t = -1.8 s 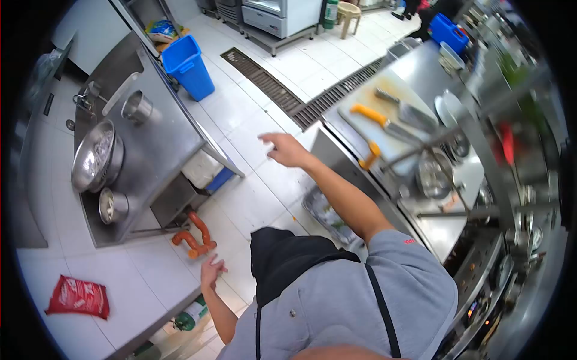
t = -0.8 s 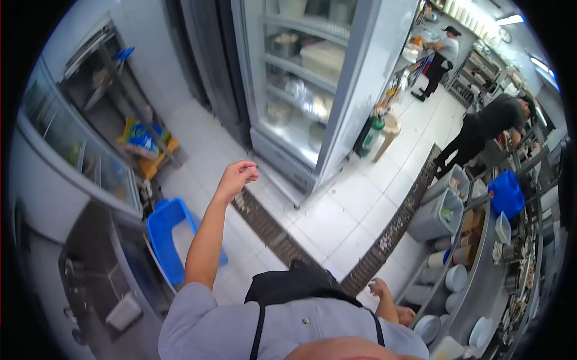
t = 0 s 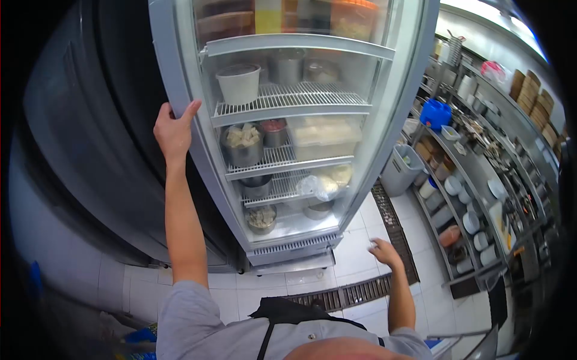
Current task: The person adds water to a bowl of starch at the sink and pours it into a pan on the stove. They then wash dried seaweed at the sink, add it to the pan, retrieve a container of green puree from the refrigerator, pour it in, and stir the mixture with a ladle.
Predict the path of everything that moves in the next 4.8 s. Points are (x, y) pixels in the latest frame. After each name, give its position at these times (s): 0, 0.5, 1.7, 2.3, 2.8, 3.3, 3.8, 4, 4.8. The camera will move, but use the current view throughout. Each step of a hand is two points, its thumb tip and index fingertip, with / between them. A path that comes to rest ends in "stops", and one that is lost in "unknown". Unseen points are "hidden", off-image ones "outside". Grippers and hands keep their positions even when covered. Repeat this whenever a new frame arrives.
glass refrigerator door: (288, 126) (246, 155) (421, 189) (421, 189) (421, 189) (421, 189) (428, 171) (433, 174) (430, 235)
squeeze bottle of yellow liquid: (268, 16) (268, 16) (227, 82) (199, 177) (313, 245) (381, 278) (476, 257) (472, 248) (493, 255)
clear tub of food strips with orange lid: (353, 19) hidden (356, 25) (287, 17) (287, 17) hidden hidden hidden hidden
green puree container: hidden hidden hidden (331, 21) (431, 117) (490, 285) (519, 320) (526, 304) (534, 279)
round yellow lid: hidden hidden hidden hidden hidden hidden (527, 316) (533, 298) (538, 277)
left hand: (199, 101)/(180, 115) (170, 121)/(172, 142) (240, 59)/(216, 43) (200, 156)/(180, 150) unknown
right hand: (369, 250)/(371, 241) (312, 287)/(314, 280) (348, 2)/outside outside unknown

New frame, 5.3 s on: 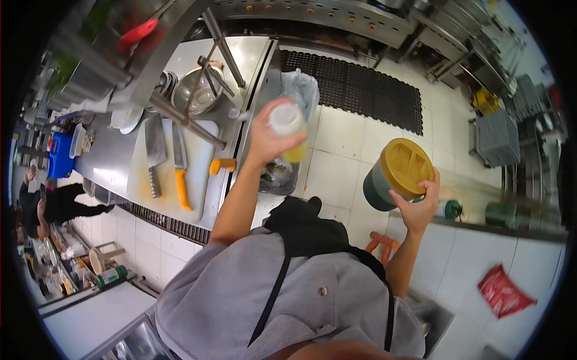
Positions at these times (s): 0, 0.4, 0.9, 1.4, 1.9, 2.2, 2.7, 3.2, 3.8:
squeeze bottle of yellow liquid: (288, 131) (272, 22) (204, 41) (187, 55) stops
green puree container: (393, 180) (398, 72) (344, 0) outside (225, 20) (242, 28) (238, 44) (236, 45) (233, 32)
round yellow lid: (408, 168) (406, 58) outside outside (220, 5) (239, 15) (236, 25) (232, 22) (202, 25)
left hand: (303, 137)/(289, 103) (281, 16)/(263, 11) (205, 27)/(190, 36) (219, 37)/(210, 43) (222, 38)/(219, 49) (252, 51)/(240, 54) (221, 62)/(216, 61) (215, 65)/(210, 65) (225, 38)/(222, 48)
right hand: (394, 190)/(420, 186) (401, 72)/(418, 67) outside outside (235, 3)/(219, 3) (246, 13)/(232, 19) (234, 27)/(231, 29) (230, 21)/(230, 20) (206, 25)/(200, 30)

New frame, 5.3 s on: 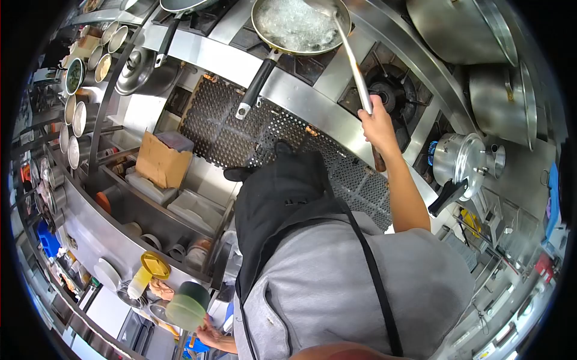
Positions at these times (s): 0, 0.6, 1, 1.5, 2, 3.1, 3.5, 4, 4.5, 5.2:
green puree container: (188, 306) (154, 224) (141, 138) (146, 91) (203, 9) outside outside outside outside (133, 286)
long metal ladle with wooden handle: (357, 76) (343, 76) (348, 67) (314, 72) (368, 56) (359, 58) (363, 57) (363, 63) (356, 72) (363, 63)
left hand: (197, 325)/(199, 317) (147, 251)/(147, 244) (127, 158)/(134, 153) (122, 110)/(130, 110) (164, 19)/(165, 27) outside outside outside (172, 10)/(172, 15) (154, 296)/(153, 292)
right hand: (360, 112)/(366, 102) (359, 104)/(350, 100) (338, 111)/(342, 102) (327, 109)/(317, 102) (365, 115)/(370, 106) (383, 102)/(363, 89) (383, 101)/(363, 90) (385, 103)/(365, 92) (358, 101)/(358, 85) (371, 87)/(356, 77)

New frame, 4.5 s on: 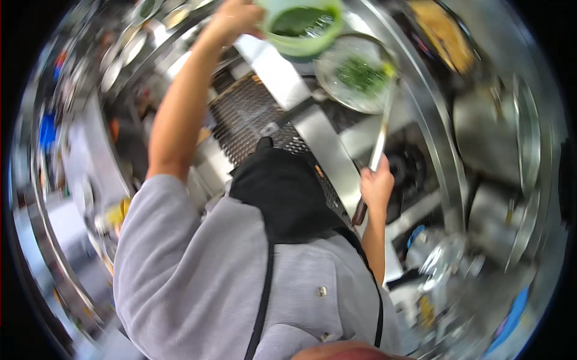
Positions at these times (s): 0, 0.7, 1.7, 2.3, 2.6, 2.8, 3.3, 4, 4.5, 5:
green puree container: (300, 22) (106, 221) (130, 252) (130, 250) (130, 250) hidden hidden hidden hidden hidden
long metal ladle with wooden handle: (380, 144) (372, 145) (378, 139) (359, 131) (376, 145) (391, 146) (399, 133) (366, 138) (371, 121) (375, 132)
left hand: (261, 15)/(258, 18) (118, 237)/(119, 234) (132, 262)/(134, 269) (194, 151)/(198, 152) (291, 112)/(289, 114) (305, 120)/(302, 123) stops
right hand: (368, 169)/(376, 155) (382, 167)/(375, 152) (383, 176)/(376, 161) (358, 161)/(353, 146) (376, 184)/(369, 167) (377, 190)/(379, 175) (396, 168)/(407, 149) (357, 181)/(358, 162) (355, 151)/(364, 139) (371, 173)/(368, 155)

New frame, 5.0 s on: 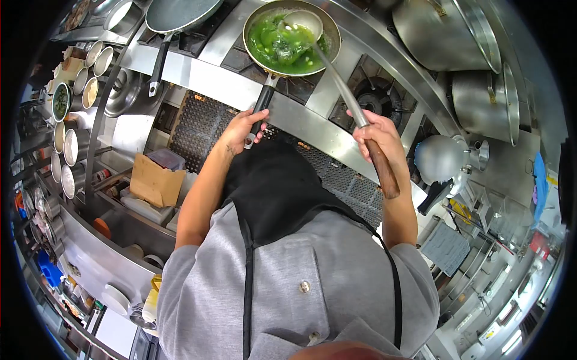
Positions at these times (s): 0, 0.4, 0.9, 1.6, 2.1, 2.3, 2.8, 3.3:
long metal ladle with wooden handle: (343, 90) (342, 82) (345, 99) (357, 79) (351, 108) (356, 105) (368, 86) (324, 106)
left hand: (266, 111)/(265, 118) (267, 111)/(266, 118) (267, 111)/(267, 118) (269, 111)/(270, 118) (274, 115)/(275, 122) (274, 119)/(273, 126) (270, 119)/(269, 126) (262, 121)/(267, 129)
right hand: (362, 130)/(348, 114) (343, 117)/(341, 100) (368, 135)/(350, 119) (368, 113)/(369, 91) (376, 138)/(353, 123) (377, 149)/(362, 127) (373, 137)/(373, 105) (349, 134)/(330, 119)

